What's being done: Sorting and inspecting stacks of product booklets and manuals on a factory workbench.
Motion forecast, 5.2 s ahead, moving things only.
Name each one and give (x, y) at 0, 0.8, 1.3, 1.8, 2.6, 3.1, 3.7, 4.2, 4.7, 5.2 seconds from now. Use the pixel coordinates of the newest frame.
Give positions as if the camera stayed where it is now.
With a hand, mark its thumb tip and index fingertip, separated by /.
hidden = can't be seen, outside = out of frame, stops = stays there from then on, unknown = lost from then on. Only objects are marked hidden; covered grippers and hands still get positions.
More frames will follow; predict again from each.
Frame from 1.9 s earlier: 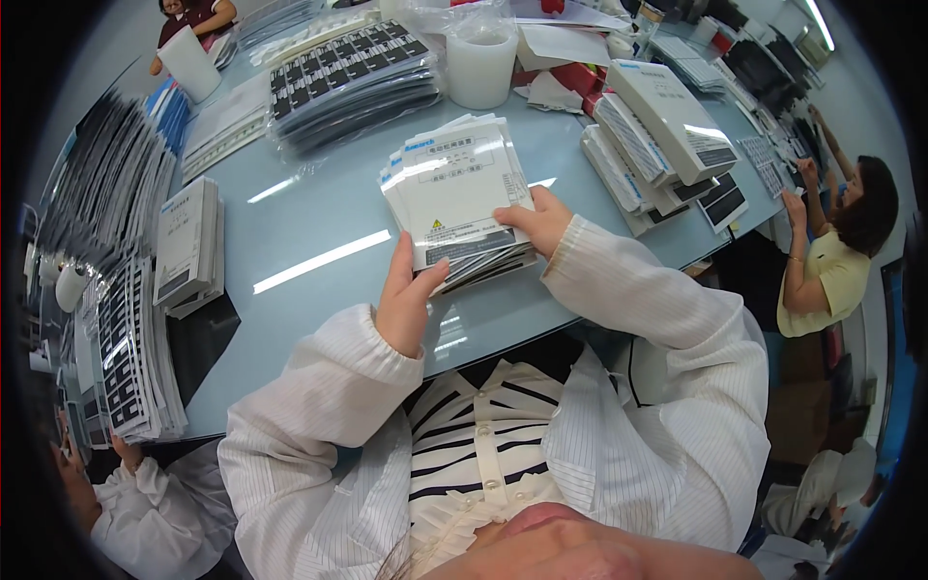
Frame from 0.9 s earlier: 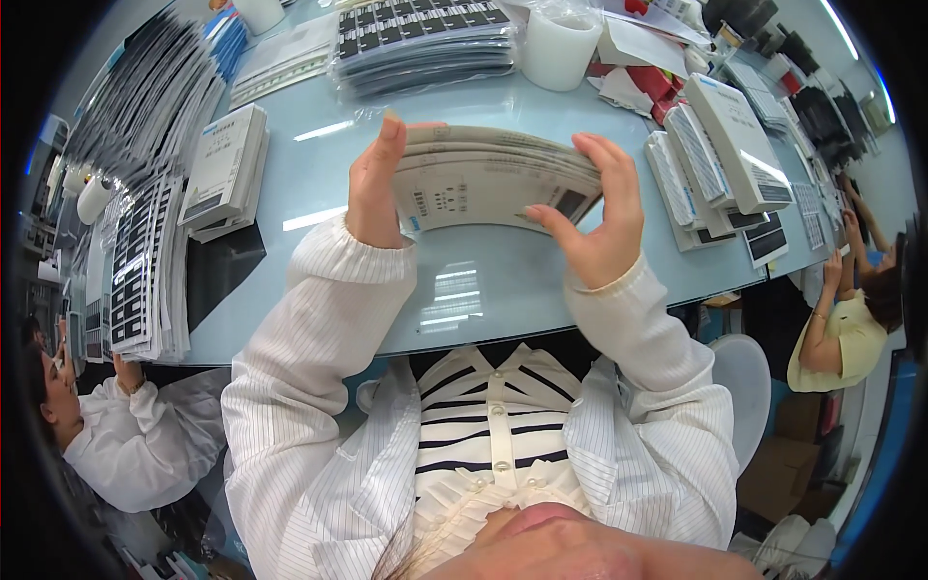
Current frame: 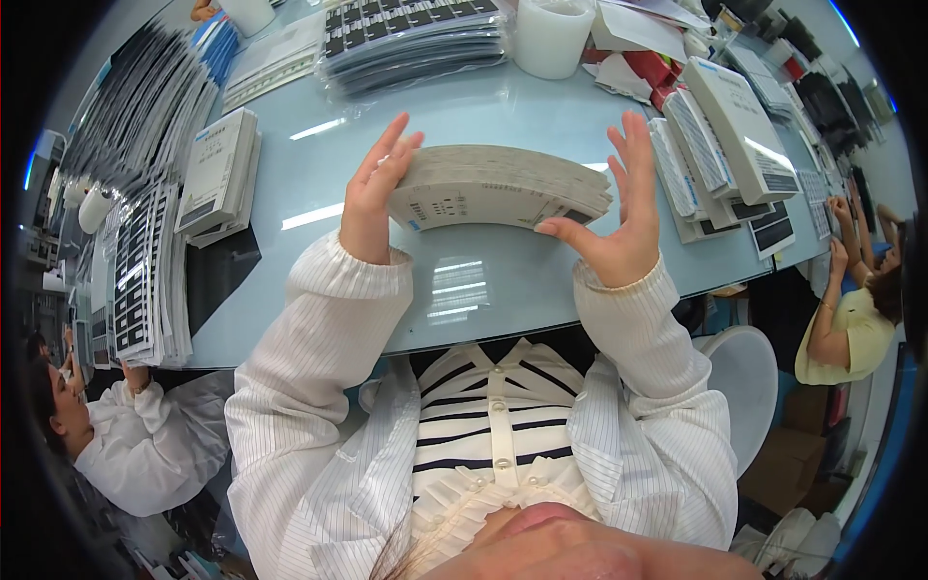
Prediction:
stack of white printed panel sheets: (496, 188) (514, 168) (521, 174) (524, 177) (513, 201) (505, 251) (501, 245) (495, 276) (483, 276) (467, 228)
left hand: (396, 144)/(403, 120) (376, 134)/(425, 104) (413, 149)/(439, 148) (398, 138)/(431, 130) (414, 166)/(440, 167) (420, 226)/(439, 222) (454, 302)/(453, 200) (434, 313)/(459, 248) (427, 296)/(453, 242) (418, 280)/(428, 217)
right hand: (544, 226)/(615, 128) (683, 193)/(601, 131) (603, 180)/(578, 152) (544, 257)/(589, 149) (544, 246)/(566, 189) (545, 290)/(564, 233) (542, 285)/(569, 222) (551, 295)/(536, 242) (550, 275)/(520, 246) (521, 259)/(517, 197)

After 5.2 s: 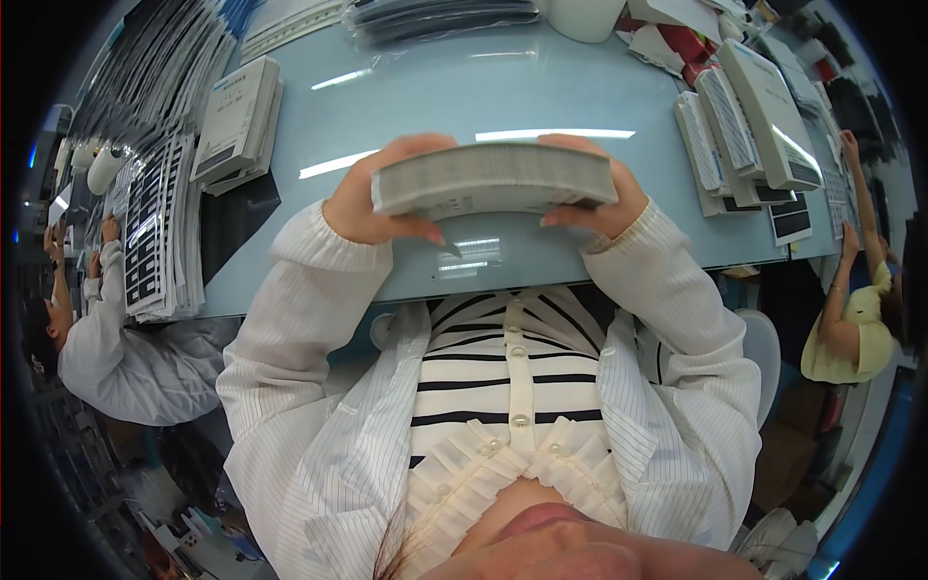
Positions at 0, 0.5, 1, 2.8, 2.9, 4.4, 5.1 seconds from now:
stack of white printed panel sheets: (494, 178) (493, 174) (496, 191) (502, 214) (500, 214) (487, 169) (493, 174)
left hand: (442, 227)/(456, 165) (465, 228)/(431, 123) (460, 210)/(453, 160) (442, 221)/(491, 171) (442, 222)/(492, 171) (371, 165)/(402, 145) (376, 149)/(417, 157)
right hand: (546, 213)/(546, 152) (535, 204)/(564, 130) (533, 172)/(553, 144) (583, 191)/(539, 140) (583, 189)/(538, 139) (513, 236)/(539, 133) (535, 210)/(545, 145)

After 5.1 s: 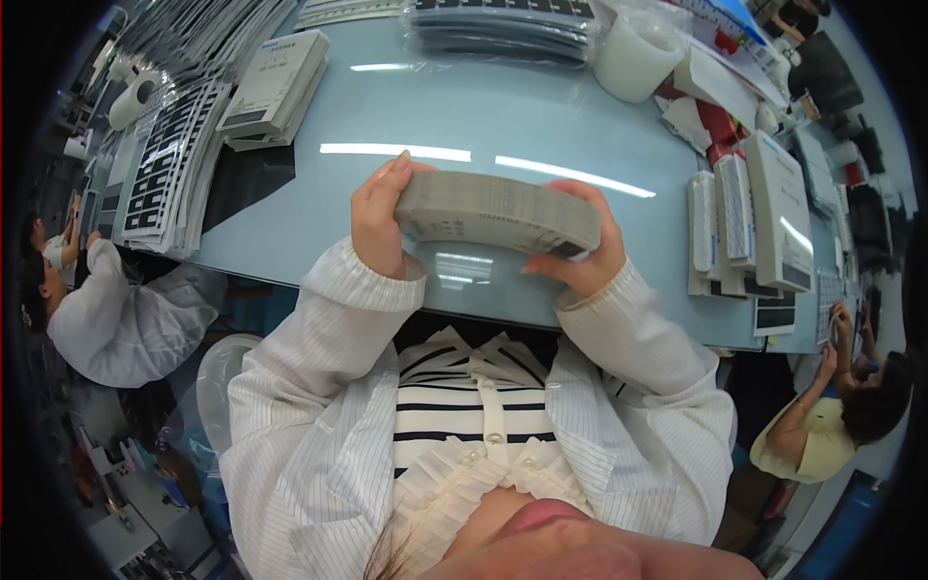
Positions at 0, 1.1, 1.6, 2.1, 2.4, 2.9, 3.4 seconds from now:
stack of white printed panel sheets: (497, 212) (586, 213) (608, 207) (619, 194) stops
left hand: (397, 160)/(433, 177) (547, 173)/(536, 178) (563, 148)/(558, 150) (559, 145)/(554, 147) (562, 112)/(562, 117) outside outside
right hand: (529, 253)/(555, 195) (634, 236)/(625, 243) (655, 238)/(640, 254) (659, 278)/(670, 275) (638, 252)/(660, 263) (680, 230)/(684, 250) (659, 242)/(668, 260)

